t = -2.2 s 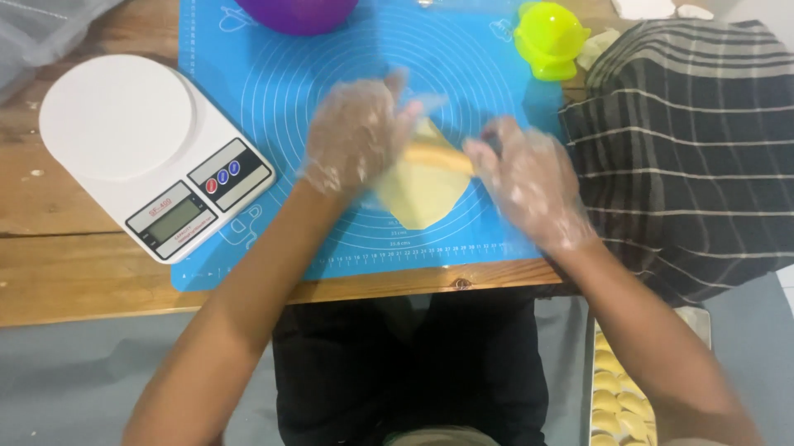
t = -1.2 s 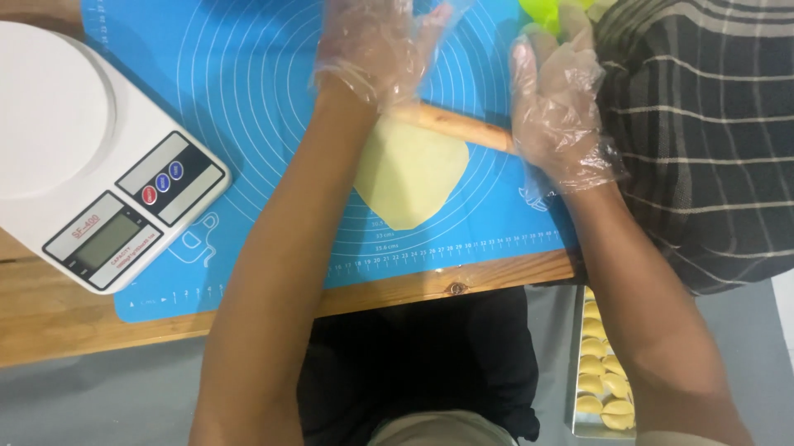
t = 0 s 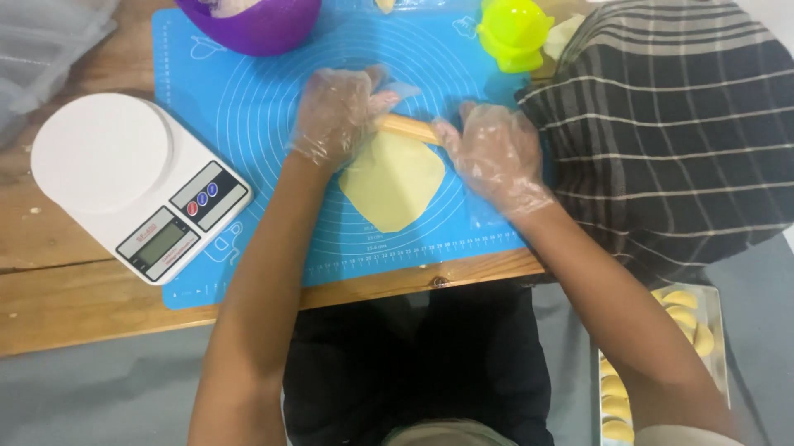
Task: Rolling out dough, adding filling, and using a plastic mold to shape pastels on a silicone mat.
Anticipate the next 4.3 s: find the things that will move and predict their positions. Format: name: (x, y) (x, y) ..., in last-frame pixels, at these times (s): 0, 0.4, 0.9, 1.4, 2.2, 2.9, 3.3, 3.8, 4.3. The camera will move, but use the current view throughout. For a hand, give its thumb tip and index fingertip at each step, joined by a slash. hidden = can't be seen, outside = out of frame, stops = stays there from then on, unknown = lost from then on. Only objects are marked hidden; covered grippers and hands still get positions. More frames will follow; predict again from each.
wooden rolling pin: (412, 129) (406, 189) (412, 151) (408, 137) (422, 211) (426, 235) (422, 183) (432, 205) (435, 227)
left hand: (416, 99)/(374, 108) (392, 165)/(367, 147) (411, 80)/(344, 19) (395, 56)/(350, 57) (392, 217)/(368, 172) (419, 267)/(382, 212) (387, 149)/(355, 106) (396, 207)/(373, 157) (411, 244)/(383, 196)
right hand: (441, 114)/(469, 131) (434, 169)/(449, 148) (439, 75)/(448, 59) (444, 52)/(462, 77) (450, 187)/(444, 159) (462, 205)/(462, 169) (442, 120)/(456, 88) (466, 161)/(462, 124) (478, 195)/(479, 159)

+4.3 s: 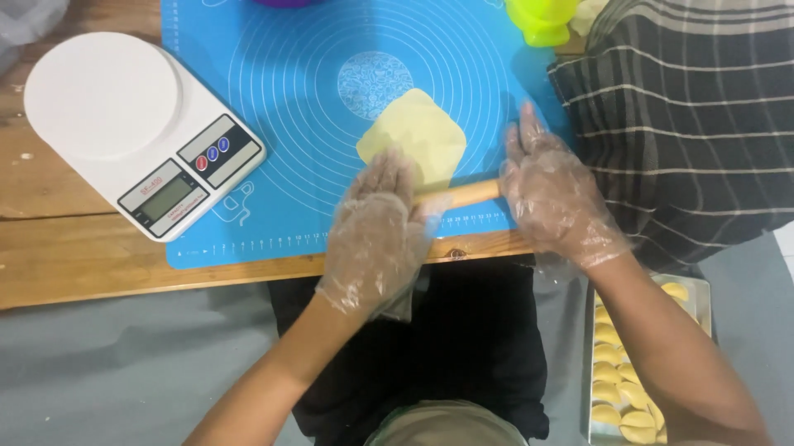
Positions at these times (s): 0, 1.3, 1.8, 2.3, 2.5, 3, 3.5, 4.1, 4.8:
wooden rolling pin: (459, 196) (419, 70) (427, 106) (462, 169) (501, 113) (486, 90) (448, 64) stops
flat yellow dough sheet: (414, 142) (414, 142) (414, 142) (414, 142) (425, 160) (428, 161) (419, 159) (414, 181) (481, 171)
lime green plastic pastry mold: (542, 16) (542, 16) (542, 16) (542, 16) (542, 16) (542, 16) outside (531, 19) (380, 148)
left hand: (435, 210)/(405, 161) (431, 49)/outside (427, 217)/(407, 143) (396, 93)/(359, 124) (401, 107)/(405, 100) (410, 96)/(406, 101) (422, 95)/(417, 98) (448, 131)/(452, 140) (468, 133)/(499, 120)
right hand: (504, 164)/(504, 129) (458, 26)/(477, 2) (481, 181)/(478, 120) (530, 215)/(517, 186) (547, 198)/(548, 153) (530, 163)/(551, 101) outside outside/(568, 10) (483, 119)/(455, 150)

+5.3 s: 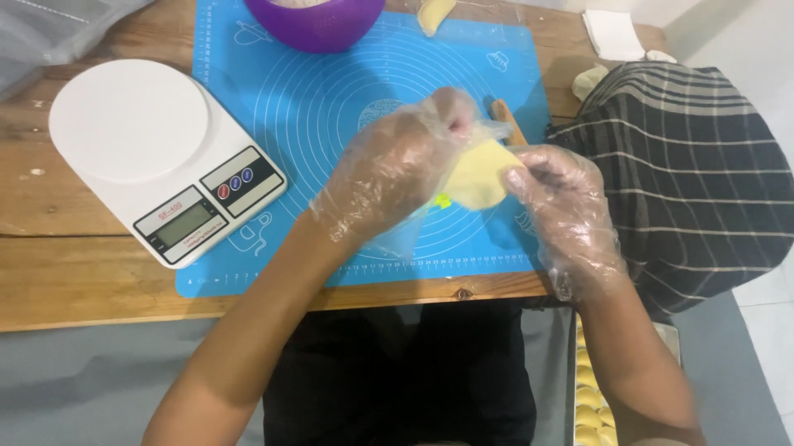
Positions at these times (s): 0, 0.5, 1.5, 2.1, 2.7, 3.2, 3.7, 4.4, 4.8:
flat yellow dough sheet: (479, 173) (434, 161) (430, 167) (431, 171) (420, 166) (421, 166) (424, 156) (427, 162) (427, 169)
left hand: (456, 117)/(458, 134) (415, 104)/(417, 121) (429, 123)/(421, 117) (425, 140)/(427, 131) (398, 136)/(413, 125) (393, 141)/(409, 128) (398, 137)/(404, 131) (406, 144)/(407, 138) (405, 138)/(412, 132)
right hand: (504, 174)/(502, 166) (461, 139)/(457, 141) (453, 139)/(453, 125) (456, 142)/(457, 128) (451, 172)/(441, 123) (443, 172)/(439, 125) (386, 203)/(394, 154) (390, 222)/(395, 171) (427, 228)/(427, 176)

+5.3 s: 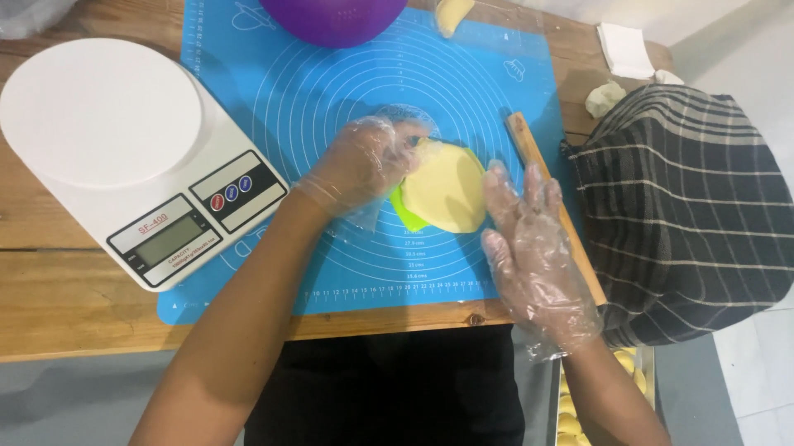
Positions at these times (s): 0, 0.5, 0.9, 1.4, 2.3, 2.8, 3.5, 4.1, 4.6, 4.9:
flat yellow dough sheet: (444, 186) (446, 187) (446, 188) (445, 190) (444, 192) (447, 201) (439, 208) (434, 213) stops
left hand: (415, 149)/(429, 135) (417, 148)/(426, 137) (416, 151)/(429, 135) (419, 154)/(435, 134) (421, 153)/(437, 139) (422, 158)/(439, 144) (422, 164)/(437, 145) (423, 164)/(430, 168) (425, 161)/(434, 170) (429, 161)/(438, 164)
right hand: (483, 240)/(479, 184) (483, 249)/(482, 186) (477, 253)/(466, 202) (466, 262)/(466, 203) (480, 257)/(540, 182) (479, 259)/(477, 204) (466, 209)/(456, 158) (450, 196)/(438, 159) (462, 196)/(447, 146) (469, 190)/(451, 144)

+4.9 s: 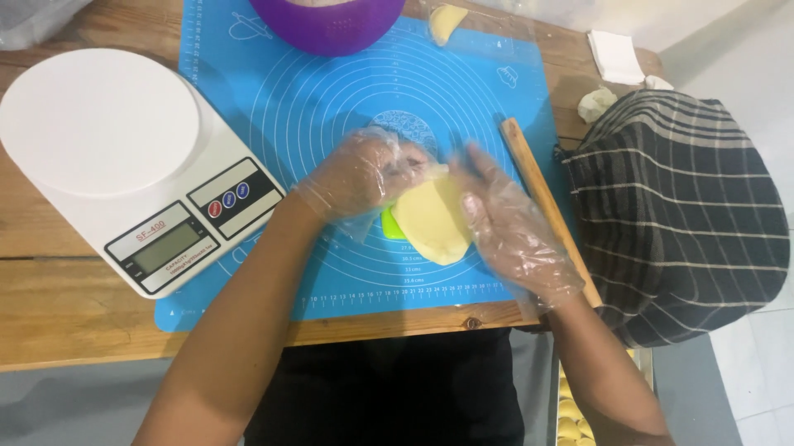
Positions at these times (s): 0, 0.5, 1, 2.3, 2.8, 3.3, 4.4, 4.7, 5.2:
lime green plastic pastry mold: (392, 224) (393, 223) (384, 223) (462, 216) stops
left hand: (425, 166)/(434, 170) (420, 171)/(427, 172) (427, 170)/(444, 170) (417, 175)/(425, 176) (411, 173)/(424, 174) (450, 235)/(432, 168) (434, 254)/(432, 165) (429, 249)/(433, 164) (441, 259)/(429, 154)
right hand: (464, 194)/(446, 150) (457, 211)/(442, 176) (460, 193)/(438, 179) (460, 176)/(433, 156) (462, 181)/(446, 145) (459, 242)/(475, 180) (450, 257)/(481, 176) (450, 261)/(477, 182) (448, 258)/(474, 184)

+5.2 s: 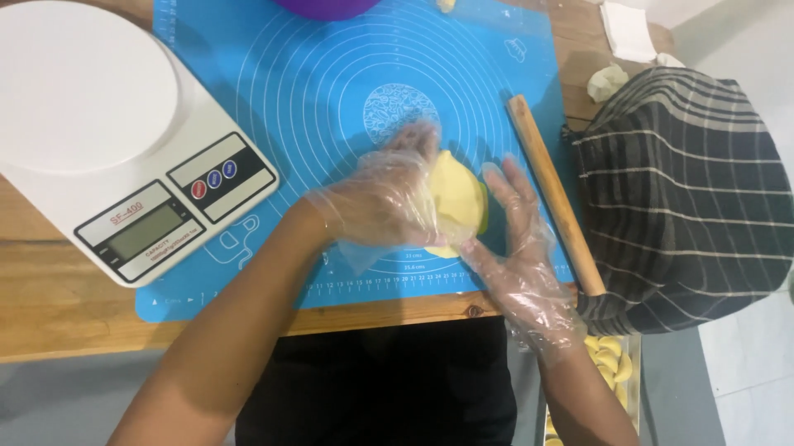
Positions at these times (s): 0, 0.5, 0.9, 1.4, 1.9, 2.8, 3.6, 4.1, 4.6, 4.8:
flat yellow dough sheet: (453, 202) (453, 201) (452, 198) (453, 198) (453, 195) (437, 207) stops
left hand: (446, 247)/(433, 134) (447, 249)/(439, 130) (432, 238)/(432, 132) (463, 251)/(434, 120) (453, 231)/(437, 137) (427, 162)/(408, 172) (439, 150)/(415, 165) (435, 139)/(420, 163) (417, 173)/(431, 152) (412, 168)/(432, 149)
right hand: (453, 247)/(483, 168) (447, 251)/(471, 175) (450, 248)/(478, 168) (446, 244)/(484, 169) (453, 244)/(486, 177) (466, 166)/(443, 159) (470, 158)/(450, 160) (476, 142)/(448, 150) (472, 186)/(447, 154) (474, 197)/(460, 150)

